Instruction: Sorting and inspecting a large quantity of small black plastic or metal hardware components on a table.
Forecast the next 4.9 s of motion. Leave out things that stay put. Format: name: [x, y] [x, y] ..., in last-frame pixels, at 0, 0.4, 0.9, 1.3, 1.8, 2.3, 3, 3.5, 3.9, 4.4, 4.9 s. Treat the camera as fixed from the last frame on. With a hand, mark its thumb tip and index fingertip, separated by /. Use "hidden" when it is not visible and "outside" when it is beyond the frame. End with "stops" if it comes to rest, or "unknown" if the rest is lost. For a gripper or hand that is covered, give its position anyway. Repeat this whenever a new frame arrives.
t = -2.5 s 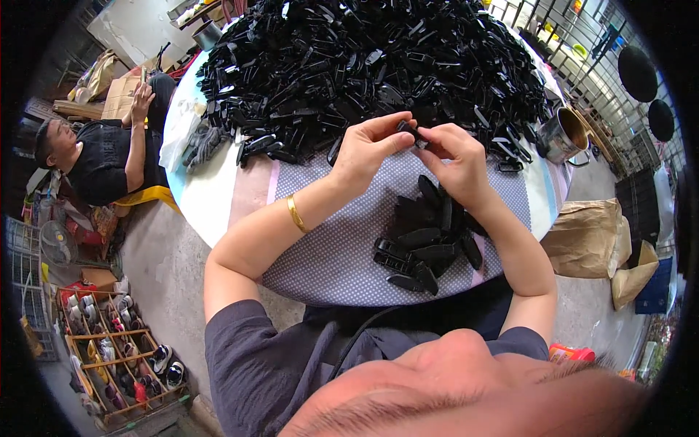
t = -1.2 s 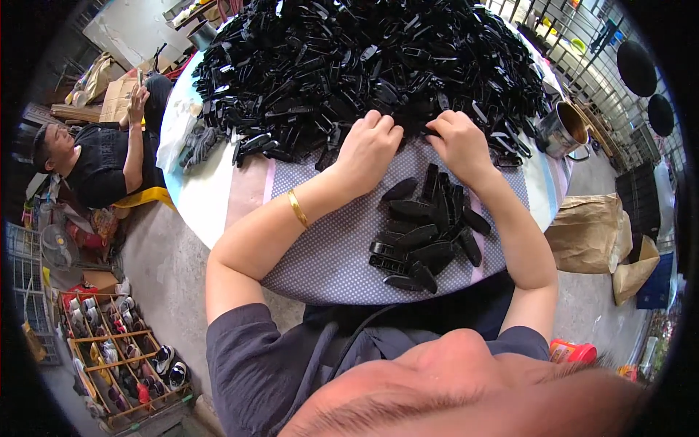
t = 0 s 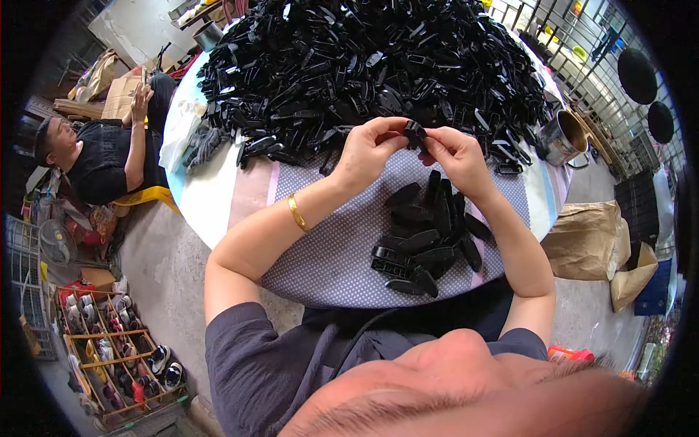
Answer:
black plastic clip: hidden hidden hidden [417, 137] [429, 122] [425, 130] hidden hidden hidden hidden hidden
black plastic clip: hidden hidden hidden hidden hidden hidden hidden [394, 142] [417, 134] [414, 135] [425, 133]
left hand: [401, 141]/[408, 121] [404, 130]/[413, 117] [424, 189]/[442, 162] [411, 148]/[416, 133] [423, 137]/[420, 121] [421, 133]/[425, 114] [434, 181]/[447, 157] [382, 149]/[381, 141] [418, 151]/[413, 132] [412, 152]/[413, 137] [413, 138]/[421, 122]
right hand: [426, 142]/[417, 134] [418, 150]/[420, 136] [457, 130]/[456, 119] [476, 126]/[482, 119] [443, 127]/[442, 106] [425, 142]/[428, 128] [469, 120]/[465, 117] [472, 147]/[483, 139] [452, 134]/[459, 114] [432, 142]/[427, 130] [433, 135]/[424, 129]

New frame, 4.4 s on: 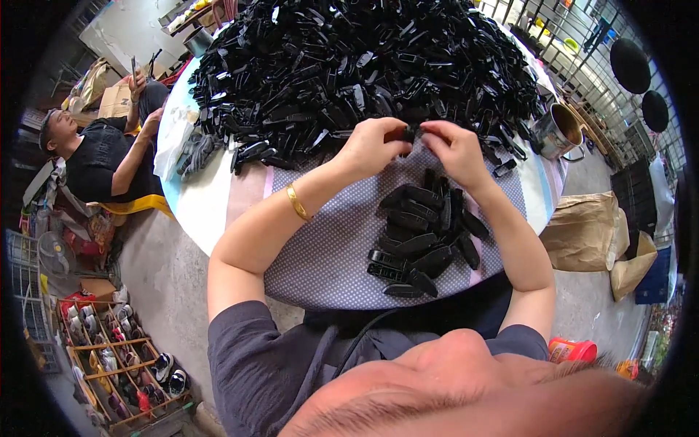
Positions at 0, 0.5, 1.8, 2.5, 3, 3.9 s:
left hand: [405, 152]/[405, 136] [406, 138]/[413, 121] [432, 183]/[447, 161] [402, 142]/[408, 125] [416, 138]/[414, 107] [417, 136]/[427, 126]
right hand: [425, 141]/[420, 128] [425, 133]/[416, 127] [442, 153]/[438, 132] [432, 136]/[428, 129] [425, 135]/[419, 133] [416, 154]/[427, 144]

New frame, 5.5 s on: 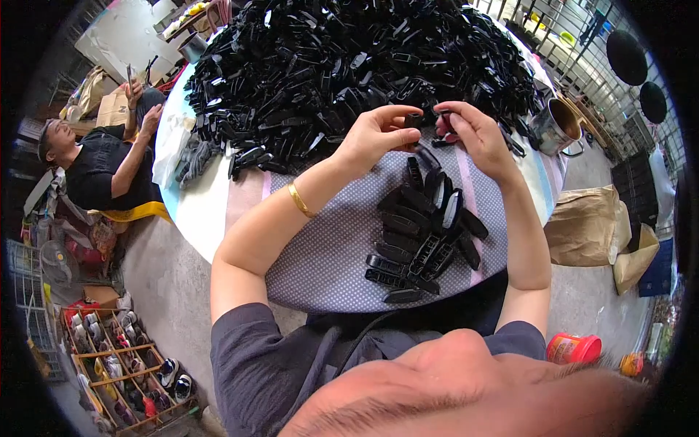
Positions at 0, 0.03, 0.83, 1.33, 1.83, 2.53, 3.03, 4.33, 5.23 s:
black plastic clip: [414, 121] [415, 121] [425, 128] [423, 132] [447, 207] hidden hidden hidden hidden
black plastic clip: hidden hidden hidden hidden hidden [401, 121] [418, 132] hidden hidden
left hand: [416, 134]/[418, 118] [417, 135]/[419, 118] [419, 133]/[421, 115] [409, 123]/[420, 112] [442, 225]/[457, 201] [405, 130]/[405, 116] [416, 144]/[419, 123] [434, 164]/[447, 141] [412, 154]/[418, 136]
right hand: [451, 117]/[436, 109] [450, 117]/[434, 109] [430, 126]/[429, 122] [418, 149]/[423, 134] [454, 147]/[458, 132] [426, 159]/[425, 141] [445, 118]/[440, 102] [454, 124]/[453, 124] [441, 136]/[434, 115]

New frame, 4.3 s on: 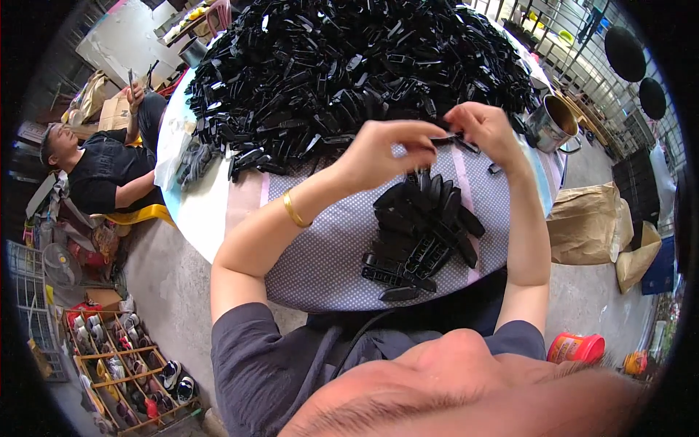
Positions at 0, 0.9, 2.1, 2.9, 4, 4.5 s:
black plastic clip: hidden [408, 144] [417, 122] [443, 206] hidden hidden
black plastic clip: hidden hidden hidden hidden [378, 105] [402, 122]
left hand: [426, 162]/[439, 140] [406, 154]/[412, 135] [402, 116]/[408, 99] [436, 213]/[457, 187] [381, 109]/[381, 94] [386, 116]/[397, 102]
right hand: [447, 123]/[446, 123] [434, 135]/[427, 114] [410, 135]/[413, 126] [502, 166]/[493, 148] [418, 116]/[409, 107] [413, 118]/[403, 114]

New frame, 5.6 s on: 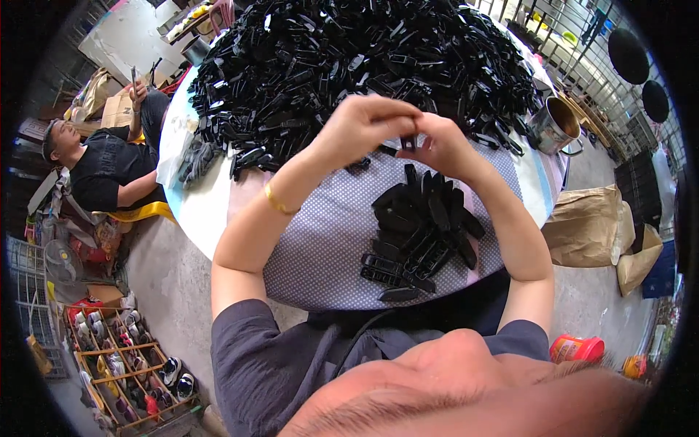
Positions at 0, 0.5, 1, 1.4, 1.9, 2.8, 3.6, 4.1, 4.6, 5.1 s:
black plastic clip: [387, 150] [394, 150] [409, 139] [406, 129] [410, 121] hidden hidden hidden hidden hidden
black plastic clip: hidden hidden hidden hidden hidden hidden [376, 147] [391, 137] [399, 126] [402, 125]
left hand: [408, 132]/[418, 116] [386, 155]/[398, 141] [404, 143]/[413, 130] [401, 124]/[410, 115] [398, 125]/[403, 105] [421, 166]/[437, 143] [368, 159]/[374, 141] [389, 127]/[385, 109] [393, 136]/[396, 126] [390, 122]/[398, 109]
right hand: [403, 143]/[400, 126] [460, 129]/[462, 119] [456, 113]/[468, 98] [467, 102]/[466, 76] [420, 117]/[408, 111] [451, 141]/[443, 119] [418, 142]/[413, 129] [412, 140]/[408, 124] [409, 138]/[406, 119] [404, 141]/[407, 114]

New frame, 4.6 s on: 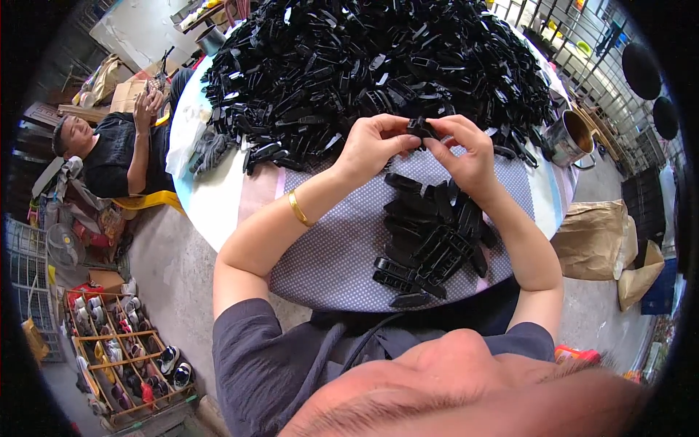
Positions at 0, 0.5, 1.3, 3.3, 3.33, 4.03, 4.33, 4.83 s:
black plastic clip: hidden hidden hidden [418, 124] [418, 124] [422, 134] [424, 142] [421, 178]
left hand: [413, 140]/[416, 129] [412, 126]/[420, 112] [431, 191]/[449, 175] [415, 136]/[417, 114] [416, 135]/[419, 113] [417, 134]/[423, 120] [417, 138]/[426, 128] [387, 182]/[385, 155]
right hand: [429, 142]/[427, 123] [424, 145]/[428, 118] [518, 130]/[511, 121] [429, 141]/[425, 120] [429, 140]/[426, 119] [420, 149]/[422, 135] [415, 159]/[419, 143] [431, 174]/[423, 164]

